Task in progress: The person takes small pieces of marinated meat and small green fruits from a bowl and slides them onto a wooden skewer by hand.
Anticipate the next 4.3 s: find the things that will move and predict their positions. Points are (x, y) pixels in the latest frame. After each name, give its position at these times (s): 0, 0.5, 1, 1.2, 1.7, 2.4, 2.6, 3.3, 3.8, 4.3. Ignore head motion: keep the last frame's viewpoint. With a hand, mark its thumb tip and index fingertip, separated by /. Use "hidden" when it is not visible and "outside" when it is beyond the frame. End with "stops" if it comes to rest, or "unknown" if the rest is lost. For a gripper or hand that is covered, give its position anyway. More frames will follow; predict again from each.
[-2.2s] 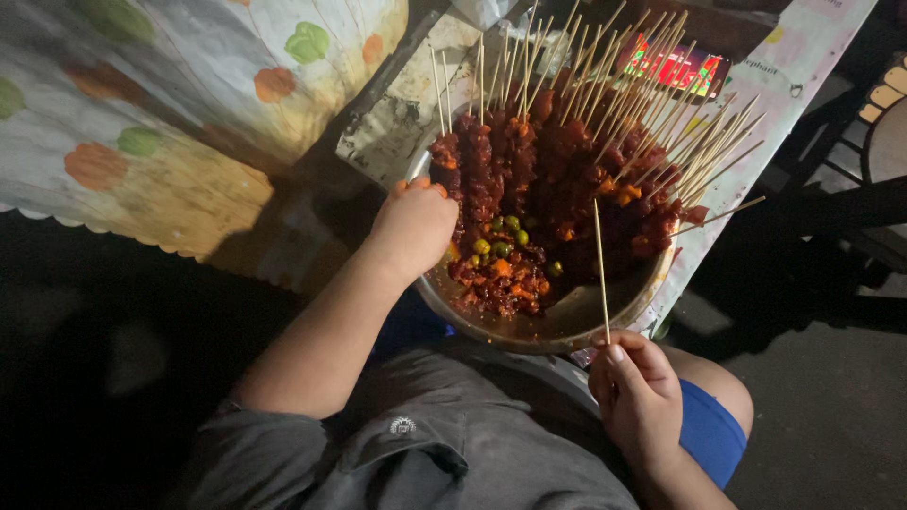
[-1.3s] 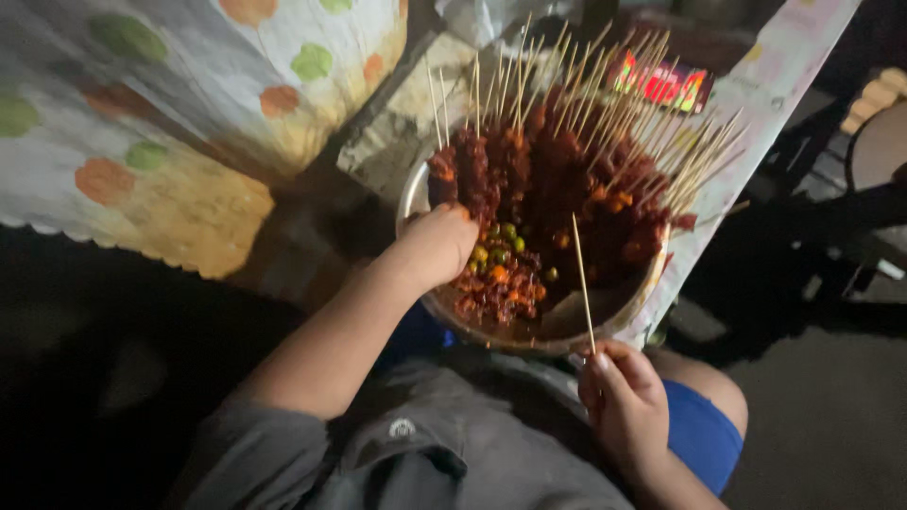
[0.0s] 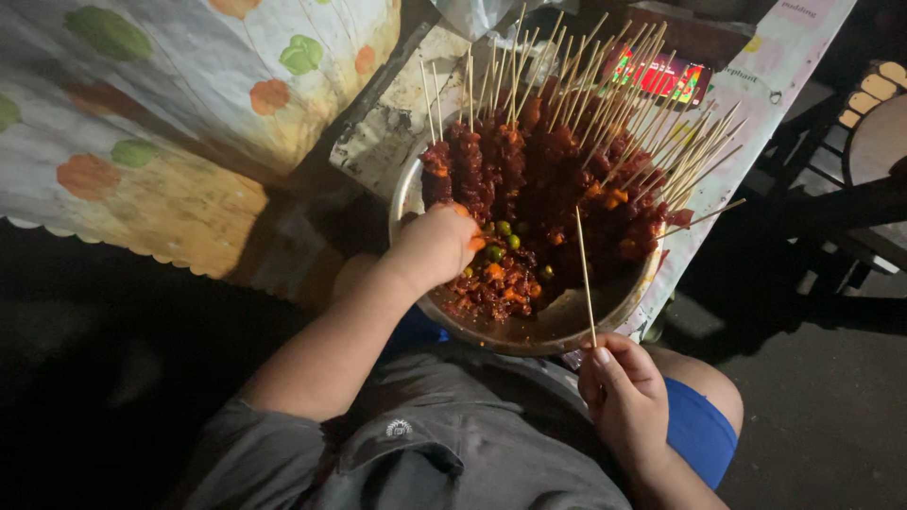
wooden skewer: (587, 282) (563, 286) (562, 288) (561, 291) (545, 296) stops
small red marinated meat chunk: hidden (500, 252) (501, 232) (504, 233) (510, 233) (521, 236) (521, 242) (529, 244) (528, 257) (532, 260)
left hand: (484, 242)/(472, 241) (494, 230)/(513, 221) (511, 234)/(525, 214) (509, 219)/(526, 196) (508, 207)/(528, 200) (516, 219)/(524, 211) (522, 225)/(529, 220) (519, 222)/(524, 219) (528, 237)/(538, 235) (533, 246)/(542, 239)
right hand: (603, 352)/(588, 344) (581, 355)/(573, 342) (582, 355)/(574, 343) (574, 359)/(565, 347) (569, 361)/(559, 352) (573, 362)/(560, 360) (574, 365)/(562, 365) (573, 362)/(564, 356) stops

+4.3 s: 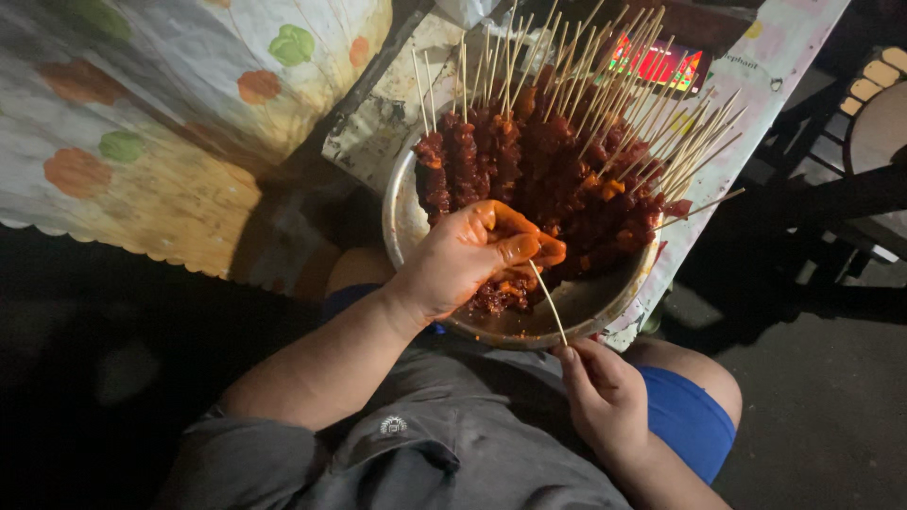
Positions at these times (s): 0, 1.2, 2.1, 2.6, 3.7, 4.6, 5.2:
wooden skewer: (546, 292) (554, 290) (547, 289) (561, 278) (579, 270) stops
small red marinated meat chunk: (526, 252) (540, 246) (538, 246) (563, 276) (579, 274) stops
left hand: (526, 238)/(536, 231) (524, 226)/(553, 229) (531, 232)/(554, 229) (564, 284)/(581, 268) (438, 272)/(441, 272) (456, 270)/(457, 261) (474, 233)/(479, 223)
right hand: (565, 353)/(557, 344) (569, 352)/(565, 341) (564, 360)/(566, 342) (574, 350)/(565, 344) (590, 347)/(578, 341) stops

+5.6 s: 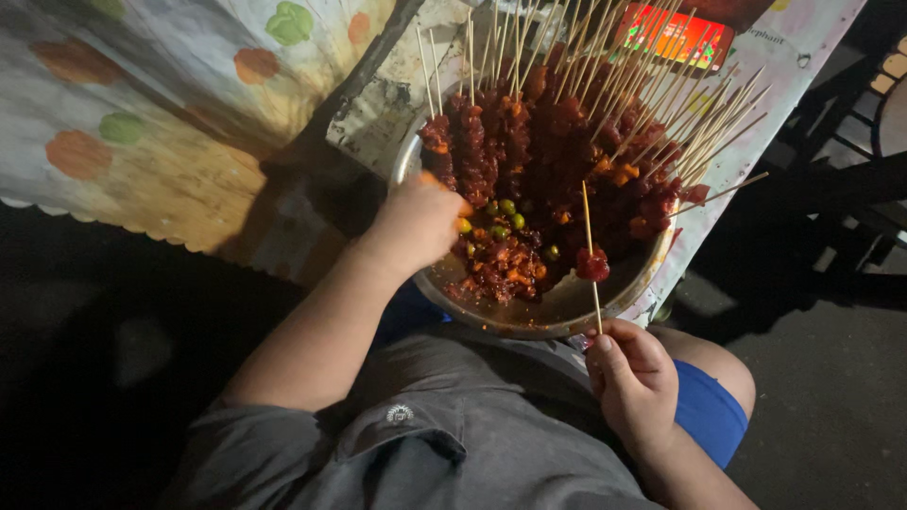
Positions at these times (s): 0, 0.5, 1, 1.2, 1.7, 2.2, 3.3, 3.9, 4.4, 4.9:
wooden skewer: (591, 261) (593, 261) (560, 269) (548, 273) (544, 276) (548, 274) (549, 278) (568, 269) stops
small red marinated meat chunk: (592, 264) (593, 267) (561, 272) (551, 277) (547, 282) (552, 282) (554, 285) (573, 278) stops
dark red marinated meat piece: hidden hidden (504, 213) (503, 215) (501, 216) (516, 220) (531, 236) (564, 260) stops
left hand: (451, 226)/(459, 218) (455, 224)/(448, 225) (491, 209)/(507, 198) (494, 193)/(513, 208) (492, 178)/(513, 187) (511, 194)/(533, 197) (527, 214)/(550, 222) (516, 208)/(522, 178) (434, 220)/(435, 225) (448, 236)/(447, 233)
right hand: (605, 342)/(594, 331) (606, 342)/(595, 330) (584, 343)/(572, 336) (578, 347)/(568, 340) (576, 350)/(564, 339) (578, 346)/(568, 338) (576, 346)/(567, 336) (589, 344)/(580, 334) stops

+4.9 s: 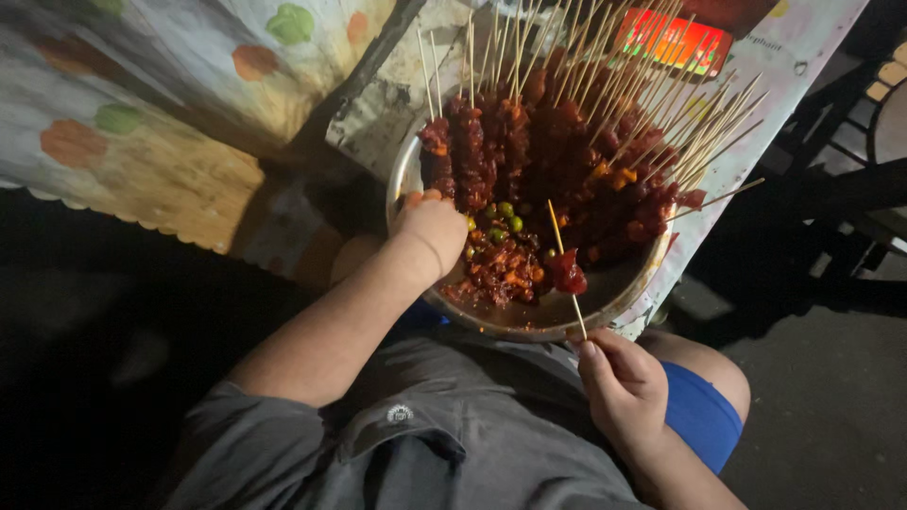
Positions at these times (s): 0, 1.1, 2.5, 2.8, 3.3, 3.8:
wooden skewer: (568, 272) (551, 271) (547, 282) stops
small red marinated meat chunk: (571, 282) (556, 280) (552, 289) (549, 288) (553, 293) (557, 301)
dark red marinated meat piece: (564, 264) (547, 263) (543, 272) (541, 273) (544, 278) (548, 287)
red marinated meat piece: hidden (485, 224) (514, 229) (518, 225) (519, 231) (531, 245)
left hand: (445, 237)/(445, 234) (493, 198)/(510, 183) (520, 217)/(530, 211) (509, 205)/(532, 205) (509, 203)/(530, 204) (519, 218)/(545, 227)

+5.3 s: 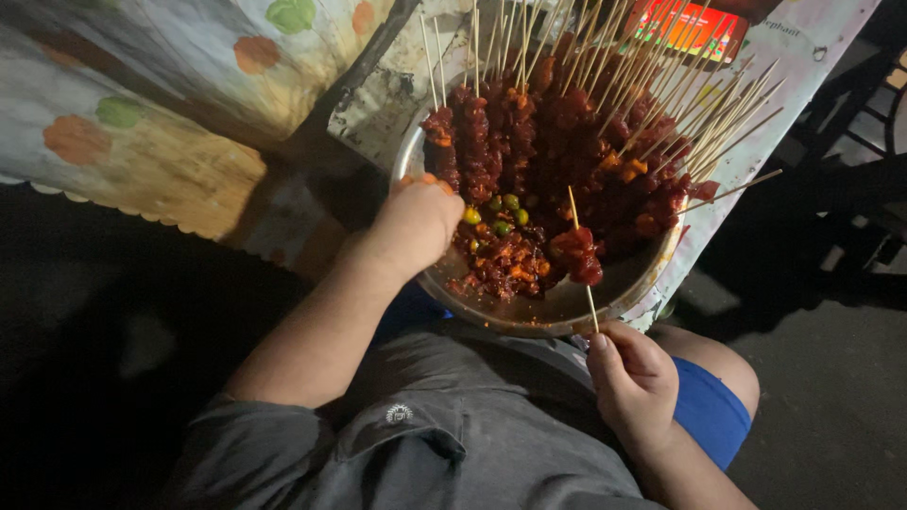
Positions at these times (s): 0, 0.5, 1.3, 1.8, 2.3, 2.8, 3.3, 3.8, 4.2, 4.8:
wooden skewer: (584, 262) (584, 262) (567, 267) (550, 272) (553, 273) (544, 274) (552, 270) (548, 276) (547, 287) (566, 274)
small red marinated meat chunk: (587, 272) (586, 274) (570, 275) (554, 282) (557, 283) (549, 286) (558, 281) (554, 288) (552, 295) (568, 284)
dark red marinated meat piece: (581, 258) (581, 260) (564, 261) (547, 268) (550, 269) (542, 273) (551, 268) (545, 275) (545, 284) (563, 270)
red marinated meat piece: (572, 242) (572, 244) (557, 247) (537, 255) (541, 256) (532, 260) (541, 255) (537, 262) (537, 271) (556, 254)
red marinated meat strip: hidden hidden (518, 201) (516, 212) (524, 211) (510, 217) (509, 205) (513, 216) (526, 249) (546, 238)
left hand: (446, 221)/(445, 225) (458, 237)/(461, 231) (496, 183)/(527, 181) (509, 197)/(523, 191) (513, 200)/(536, 196) (513, 205)/(532, 194) (500, 186)/(519, 178) (513, 202)/(524, 195) (525, 229)/(535, 228) (512, 215)/(537, 197)
right hand: (599, 340)/(589, 332) (600, 342)/(589, 331) (590, 344)/(581, 334) (579, 346)/(568, 337) (582, 348)/(572, 340) (578, 348)/(570, 339) (584, 348)/(575, 339) (582, 351)/(571, 341) (582, 354)/(572, 348) (593, 349)/(582, 340)

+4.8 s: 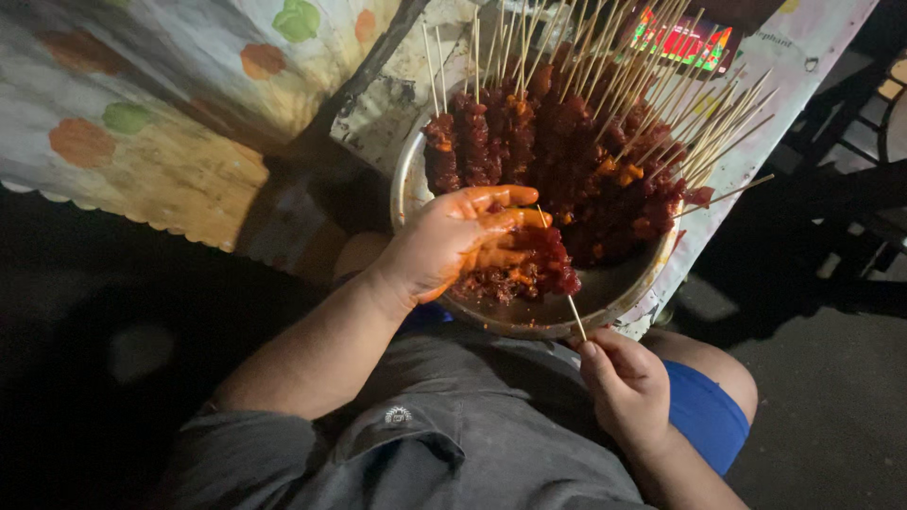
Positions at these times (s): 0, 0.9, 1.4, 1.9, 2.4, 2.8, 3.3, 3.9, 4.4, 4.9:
small red marinated meat chunk: (565, 285) (551, 289) (557, 289) (559, 288) (564, 289) (568, 291) (572, 293) (572, 305) (575, 300) (569, 306)
dark red marinated meat piece: (560, 271) (544, 274) (550, 275) (552, 275) (557, 275) (561, 275) (567, 276) (568, 291) stops
red marinated meat piece: (553, 255) (536, 260) (541, 261) (545, 261) hidden hidden hidden hidden hidden (555, 275)
red marinated meat strip: (543, 238) (512, 214) (527, 226) (536, 238) (556, 213) (556, 210) (549, 208) (555, 216) (556, 204) (548, 225)
left hand: (509, 215)/(534, 198) (499, 180)/(522, 182) (517, 203)/(533, 201) (527, 213)/(552, 215) (572, 259)/(582, 254) (580, 264)/(591, 264) (562, 233)/(584, 245) (567, 261)/(584, 275) (572, 255)/(588, 270) (541, 204)/(568, 219)

